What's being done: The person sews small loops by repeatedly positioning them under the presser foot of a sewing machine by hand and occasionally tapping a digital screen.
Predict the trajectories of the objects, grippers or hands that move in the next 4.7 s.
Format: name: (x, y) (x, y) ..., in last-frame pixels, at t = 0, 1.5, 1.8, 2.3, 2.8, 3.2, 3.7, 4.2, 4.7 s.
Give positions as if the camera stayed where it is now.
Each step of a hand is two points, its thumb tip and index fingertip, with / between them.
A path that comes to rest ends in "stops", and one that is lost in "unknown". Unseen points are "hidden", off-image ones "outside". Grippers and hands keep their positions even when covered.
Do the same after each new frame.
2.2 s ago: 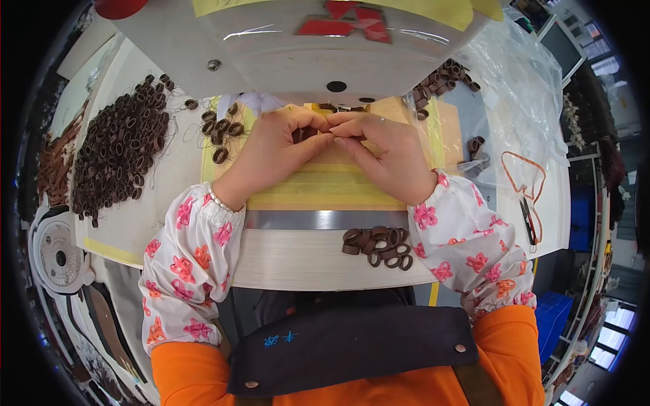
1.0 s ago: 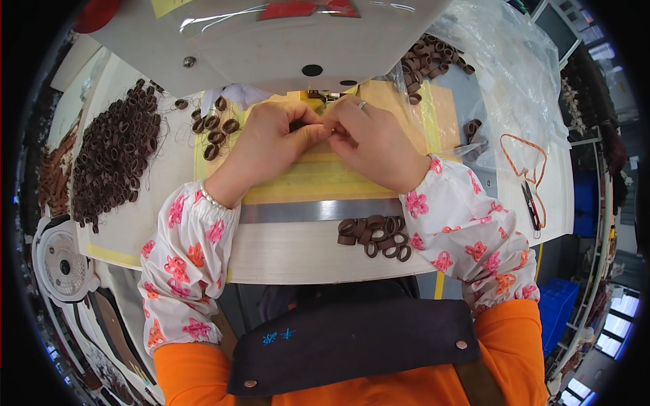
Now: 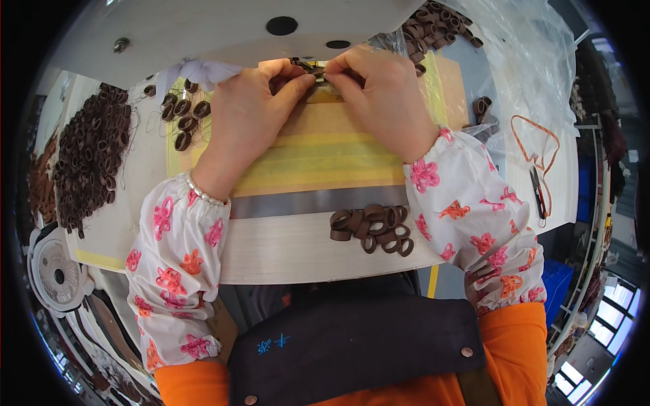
small brown loop: (319, 76) (268, 86) hidden hidden hidden hidden hidden hidden hidden
small brown loop: hidden (321, 73) (315, 95) (318, 112) (317, 85) (321, 83) (320, 79) (312, 78) (321, 74)
left hand: (308, 78)/(297, 76) (297, 84)/(272, 89) (319, 120)/(322, 114) (304, 99)/(307, 91) (307, 90)/(297, 82) (320, 80)/(291, 104) (314, 77)/(288, 91) (304, 77)/(289, 88) (311, 77)/(289, 83)
right hand: (334, 73)/(336, 65) (324, 80)/(340, 79) (318, 92)/(328, 95) (326, 125)/(334, 120) (328, 84)/(335, 75) (337, 79)/(347, 76) (338, 77)/(349, 73) (333, 72)/(343, 73) (334, 87)/(348, 76)

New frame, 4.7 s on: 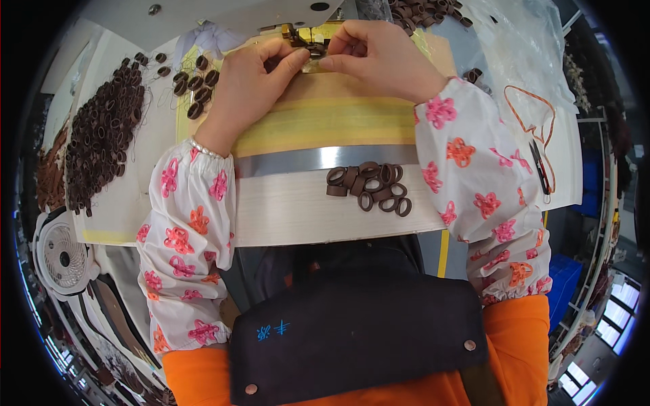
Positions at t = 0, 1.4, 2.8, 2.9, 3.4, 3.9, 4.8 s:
bunch of brown loops: (370, 186) (370, 186) (383, 108) (384, 104) (366, 84) stops
small brown loop: hidden hidden hidden hidden hidden (359, 27) (314, 66)
left hand: (306, 55)/(287, 63) (284, 59)/(279, 55) (289, 60)/(288, 54) (287, 64)/(284, 59) (287, 59)/(286, 54) (289, 61)/(287, 61) (305, 75)/(306, 68)
right hand: (326, 63)/(340, 54) (320, 117)/(304, 109) (361, 116)/(359, 105) (369, 126)/(364, 84) (360, 119)/(351, 101) (365, 18)/(364, 10) (315, 73)/(313, 50)

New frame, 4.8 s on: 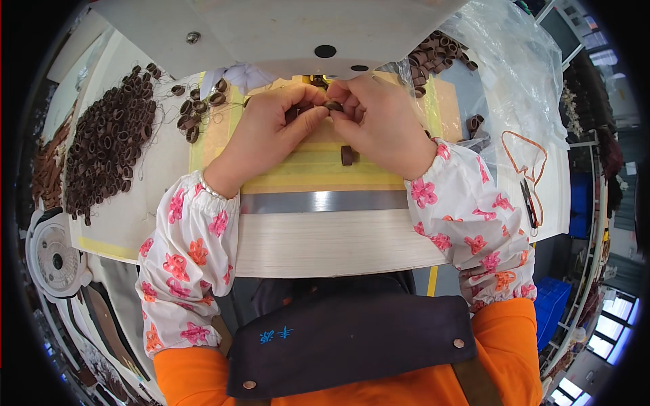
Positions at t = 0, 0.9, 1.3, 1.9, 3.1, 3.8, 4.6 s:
small brown loop: (333, 107) (333, 111) (335, 107) (336, 102) (333, 93) (328, 90) (228, 106)
left hand: (324, 115)/(324, 106) (321, 105)/(322, 104) (329, 115)/(324, 113) (330, 105)/(321, 103) (323, 92)/(309, 95) (320, 92)/(307, 93) (315, 124)/(323, 115)
right hand: (335, 114)/(334, 90) (342, 118)/(336, 98) (338, 130)/(333, 110) (345, 107)/(348, 96) (345, 91)/(353, 88) (343, 92)/(350, 88) (335, 105)/(342, 100)

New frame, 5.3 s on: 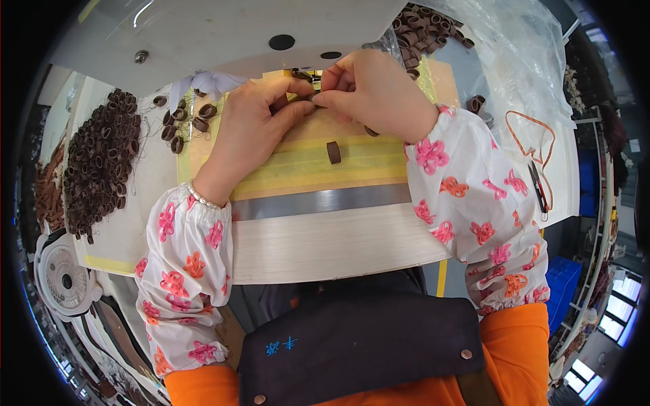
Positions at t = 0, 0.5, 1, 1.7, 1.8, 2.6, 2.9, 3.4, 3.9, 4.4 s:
small brown loop: (333, 152) (333, 152) (333, 152) (333, 152) (333, 152) (326, 119) (334, 95) (322, 107) (307, 116) hidden
small brown loop: (311, 99) (317, 86) (320, 83) (320, 89) (319, 89) (231, 115) (233, 112) (233, 112) (233, 112) hidden
left hand: (308, 105)/(305, 93) (307, 88)/(294, 94) (308, 86)/(291, 93) (303, 91)/(288, 94) (304, 92)/(289, 95) (217, 109)/(215, 108) (305, 94)/(292, 70) (318, 109)/(309, 101) (316, 119)/(313, 115) (312, 114)/(302, 114)
right hand: (324, 97)/(333, 94) (331, 85)/(338, 79) (333, 82)/(344, 78) (331, 87)/(344, 82) (333, 86)/(345, 82) (330, 121)/(318, 104) (340, 98)/(332, 76) (330, 108)/(324, 87) (320, 125)/(315, 108) (323, 123)/(314, 105)

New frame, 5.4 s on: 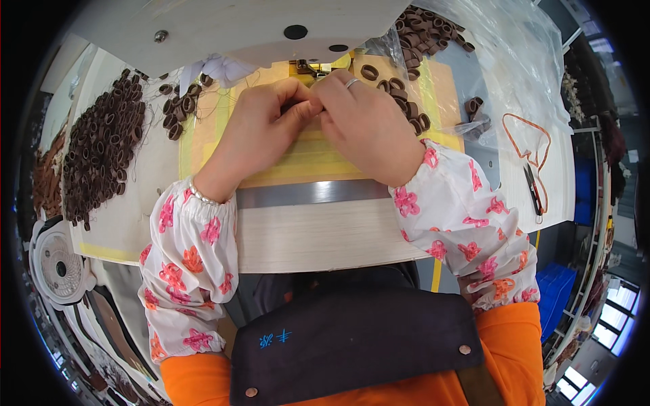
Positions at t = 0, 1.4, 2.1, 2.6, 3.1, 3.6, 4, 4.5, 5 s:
small brown loop: hidden hidden hidden (331, 84) (313, 151) (314, 92) (324, 83) stops
left hand: (310, 105)/(307, 104) (310, 79)/(295, 80) (313, 73)/(300, 77) (311, 121)/(321, 113) (311, 107)/(314, 107) (309, 93)/(308, 81) (317, 86)/(302, 88) (315, 84)/(298, 95) (310, 85)/(298, 88)
right hand: (330, 111)/(322, 94) (339, 76)/(351, 74) (333, 72)/(347, 72) (320, 93)/(339, 90) (313, 169)/(316, 153) (321, 89)/(331, 80) (339, 82)/(345, 80) (338, 80)/(344, 76) (338, 78)/(350, 74)

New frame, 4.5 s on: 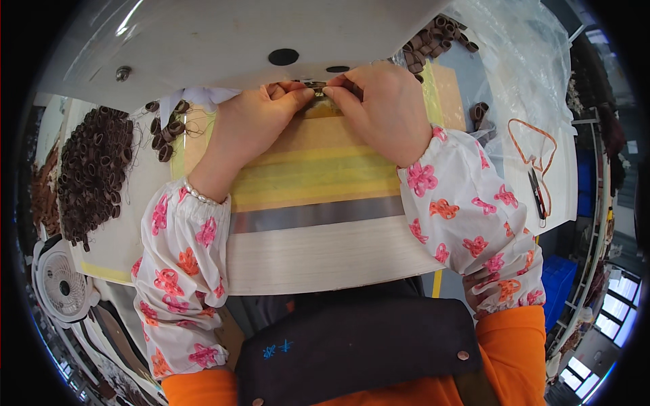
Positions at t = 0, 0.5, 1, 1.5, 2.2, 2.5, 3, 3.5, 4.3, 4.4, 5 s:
small brown loop: hidden hidden hidden hidden (336, 90) (317, 94) (282, 128) (315, 99) (314, 91) stops
left hand: (307, 94)/(290, 105) (302, 95)/(289, 98) (306, 89)/(288, 96) (312, 116)/(291, 122) (288, 110)/(282, 100) (287, 98)/(277, 100) (313, 137)/(301, 131) (311, 105)/(305, 96) (303, 92)/(291, 92) stops
right hand: (332, 89)/(339, 84) (333, 86)/(346, 80) (335, 83)/(347, 79) (389, 51)/(397, 44) (339, 98)/(337, 84) (323, 110)/(317, 93) (312, 145)/(299, 125) (327, 103)/(326, 88) (328, 86)/(331, 78) (327, 85)/(330, 77) (328, 89)/(340, 79)

